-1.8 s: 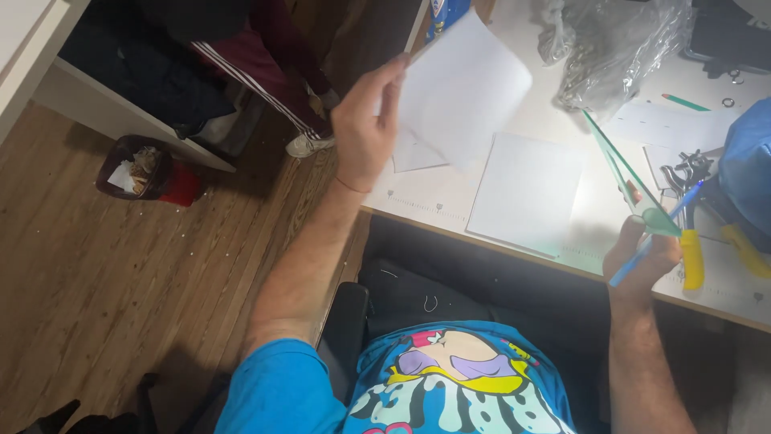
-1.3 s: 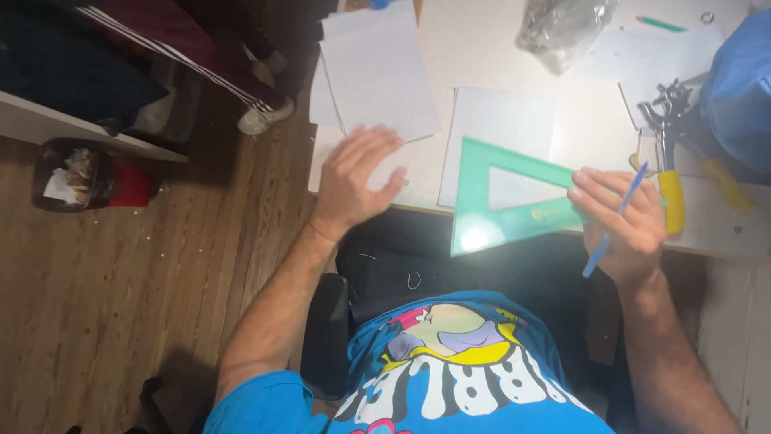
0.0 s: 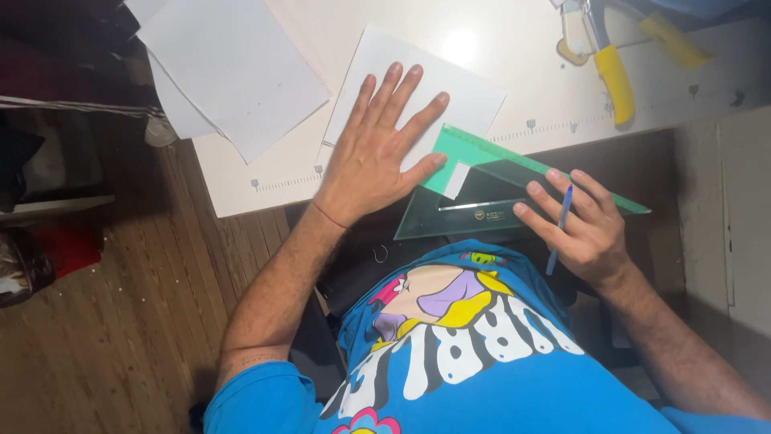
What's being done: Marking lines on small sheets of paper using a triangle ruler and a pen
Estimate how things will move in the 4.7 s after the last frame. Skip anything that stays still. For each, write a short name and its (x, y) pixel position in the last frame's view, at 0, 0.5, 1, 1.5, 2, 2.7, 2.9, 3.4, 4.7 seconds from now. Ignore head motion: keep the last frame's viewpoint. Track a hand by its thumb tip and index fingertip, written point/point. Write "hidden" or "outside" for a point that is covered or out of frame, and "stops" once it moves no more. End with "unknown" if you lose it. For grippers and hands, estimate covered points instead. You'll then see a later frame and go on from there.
green triangle ruler: (485, 180) (483, 182) (481, 181) (483, 181) (456, 187) (425, 189) (431, 182) (439, 175) (440, 170)
blue pen: (559, 229) (607, 220) (523, 122) (579, 128) (539, 220) (495, 184) (499, 174) (507, 169) (516, 162)
white paper sheet: (413, 111) (416, 111) (416, 111) (416, 111) (419, 108) (426, 100) (429, 92) stops
left hand: (446, 156)/(447, 95) (447, 158)/(447, 95) (446, 158)/(445, 93) (448, 159)/(446, 94) (438, 133)/(454, 95) (427, 98)/(463, 81) (422, 91)/(462, 83) (412, 100)/(413, 62) (394, 166)/(380, 106)
right hand: (545, 210)/(518, 206) (559, 248)/(562, 192) (480, 123)/(475, 115) (531, 128)/(519, 116) (499, 232)/(510, 188) (476, 173)/(454, 165) (482, 177)/(461, 159) (493, 171)/(471, 152) (497, 168)/(477, 147)

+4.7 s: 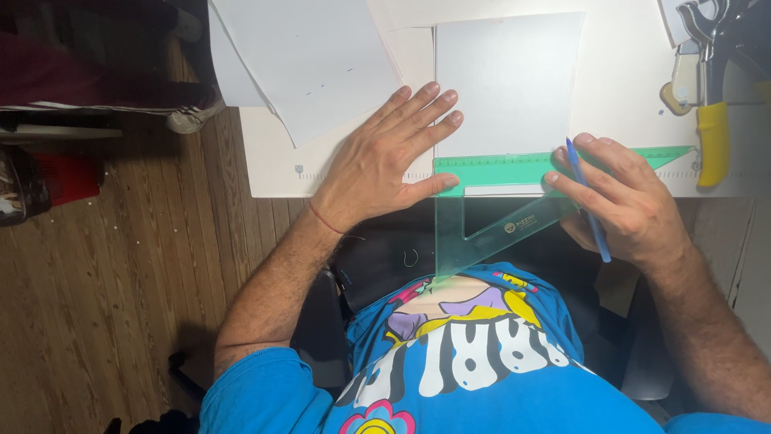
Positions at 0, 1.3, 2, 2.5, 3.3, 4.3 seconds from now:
green triangle ruler: (506, 193) (506, 195) (504, 194) (506, 195) (510, 194) (598, 228)
blue pen: (588, 200) (557, 124) (560, 119) (556, 127) (626, 135) (696, 246)
left hand: (458, 179)/(461, 113) (458, 182)/(459, 115) (458, 182)/(460, 114) (459, 181)/(462, 113) (462, 181)/(464, 112) (466, 193)/(473, 128)
right hand: (561, 199)/(552, 176) (498, 142)/(493, 135) (505, 142)/(500, 147) (503, 145)/(497, 148) (563, 147)/(551, 147) (666, 221)/(650, 203)

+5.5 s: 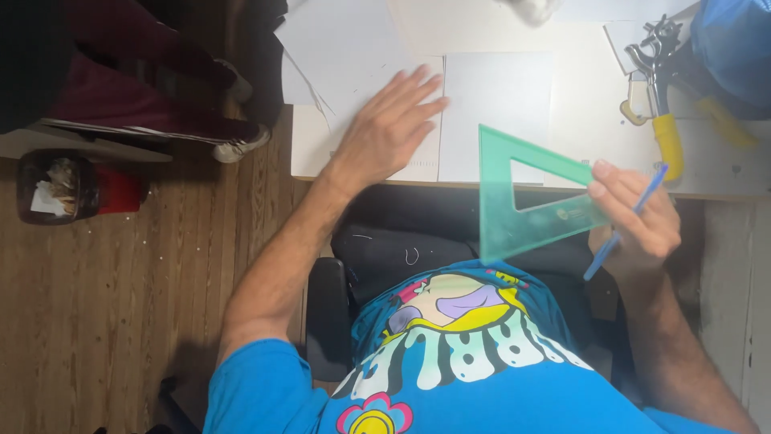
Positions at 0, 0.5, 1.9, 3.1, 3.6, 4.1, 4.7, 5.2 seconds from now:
green triangle ruler: (530, 195) (535, 195) (536, 189) (519, 186) (496, 188) (488, 181) (490, 177) (493, 177)
blue pen: (626, 222) (597, 249) (637, 166) (571, 224) (559, 208) (547, 202) (552, 199) (576, 191)
left hand: (432, 125)/(447, 101) (473, 152)/(478, 124) (506, 161)/(503, 107) (503, 158)/(504, 103) (488, 104)/(509, 107) (486, 97)/(510, 103) (465, 182)/(515, 101) (468, 182)/(516, 105)
right hand: (613, 193)/(592, 187) (577, 221)/(568, 215) (618, 148)/(611, 126) (540, 246)/(546, 200) (536, 187)/(526, 187) (527, 187)/(517, 182) (534, 186)/(522, 177) (539, 197)/(549, 170)

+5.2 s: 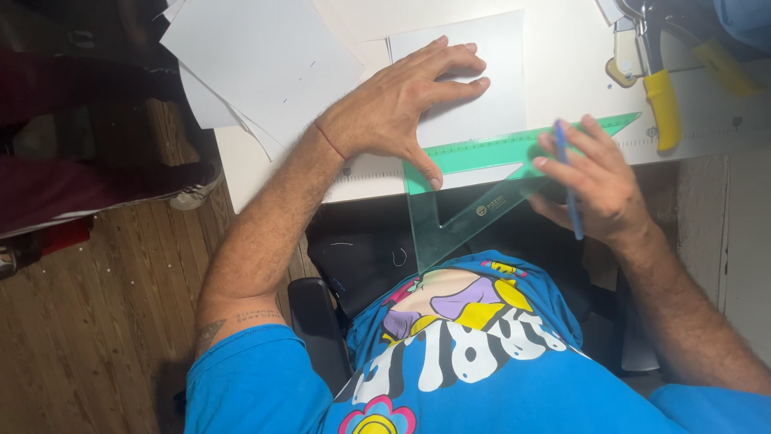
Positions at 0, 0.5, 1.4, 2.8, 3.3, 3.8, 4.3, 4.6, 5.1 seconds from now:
green triangle ruler: (473, 177) (476, 179) (474, 178) (471, 178) (522, 270) (733, 166) (559, 207) (560, 175) (724, 129)
blue pen: (569, 180) (630, 148) (578, 120) (572, 130) (630, 281) (736, 259) (657, 253) (653, 236) (701, 245)
white paper sheet: (460, 102) (460, 102) (460, 102) (460, 102) (460, 102) (468, 101) (201, 3) (250, 40) (250, 40)
stack of white paper: hidden hidden hidden hidden hidden hidden (467, 141) (467, 141) (467, 115)
left hand: (445, 191)/(488, 88) (448, 187)/(488, 90) (448, 189)/(487, 89) (447, 191)/(487, 87) (470, 132)/(481, 83) (463, 157)/(467, 142) (283, 129)/(268, 95) (428, 212)/(411, 177) (438, 211)/(427, 155)
right hand: (527, 188)/(536, 161) (622, 150)/(599, 110) (528, 129)/(519, 125) (517, 124)/(501, 116) (598, 260)/(583, 240) (724, 222)/(709, 189) (636, 219)/(626, 211) (633, 194)/(617, 195) (681, 207)/(696, 199)

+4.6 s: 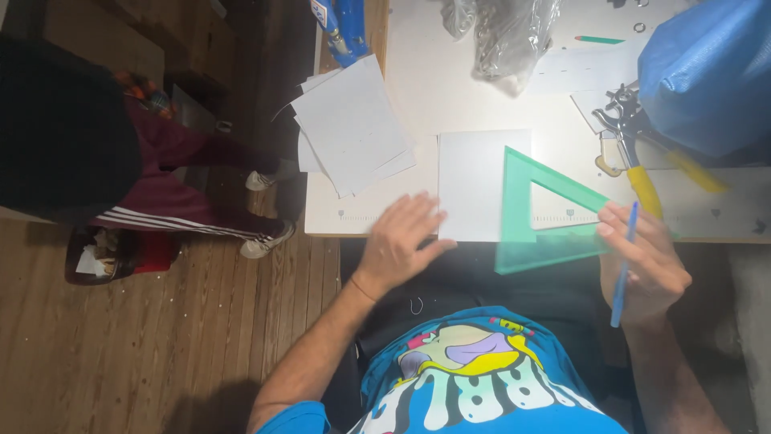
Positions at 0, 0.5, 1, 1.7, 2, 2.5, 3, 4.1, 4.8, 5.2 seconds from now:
green triangle ruler: (551, 213) (661, 184) (560, 248) (543, 231) (542, 234) (535, 235) (538, 232) (531, 231) (536, 237) (534, 238)
blue pen: (624, 264) (660, 271) (606, 295) (587, 269) (587, 276) (579, 277) (582, 276) (591, 168) (598, 176) (578, 180)
stack of white paper: (482, 186) (486, 170) (482, 176) stops
left hand: (452, 239)/(442, 211) (460, 241)/(456, 196) (459, 209)/(461, 181) (503, 210)/(505, 159) (503, 212)/(506, 158) (500, 203)/(507, 158) (502, 207)/(506, 158) (505, 208)/(507, 156) (511, 216)/(508, 157) (510, 218)/(507, 157)
right hand: (606, 231)/(593, 230) (641, 240)/(652, 235) (593, 273)/(581, 268) (572, 258)/(561, 249) (568, 262)/(560, 251) (560, 261)/(550, 253) (555, 277)/(557, 254) (545, 167)/(540, 168) (550, 174)/(546, 174) (535, 182)/(528, 176)

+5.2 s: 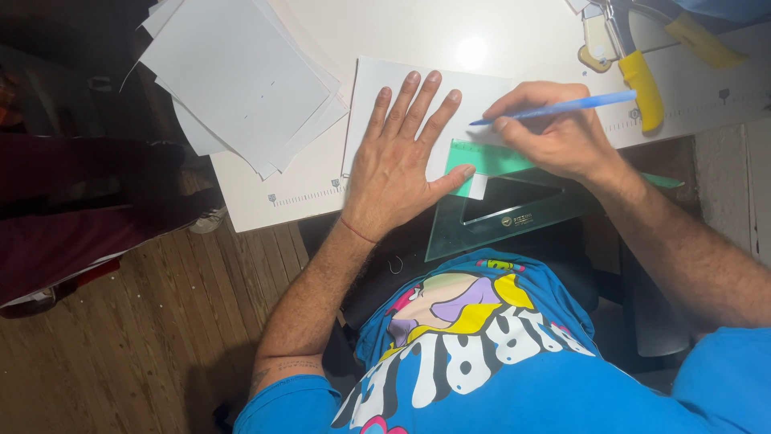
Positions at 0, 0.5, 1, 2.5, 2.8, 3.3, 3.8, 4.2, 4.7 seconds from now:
green triangle ruler: (508, 193) (507, 190) (509, 191) (428, 193) stops
blue pen: (554, 108) (533, 125) (568, 118) (493, 206) (500, 203) stops
stack of white paper: (426, 128) (426, 128) (426, 128) (414, 116) stops
left hand: (475, 170)/(458, 93) (472, 167)/(457, 91) (472, 168)/(459, 90) (441, 104)/(474, 91) (434, 107)/(471, 96) (433, 110)/(470, 97) (425, 119)/(469, 96) stops
right hand: (500, 121)/(488, 112) (481, 142)/(475, 131) (508, 124)/(496, 111) (468, 192)/(455, 191) (474, 191)/(460, 188) (473, 187)/(460, 185) stops

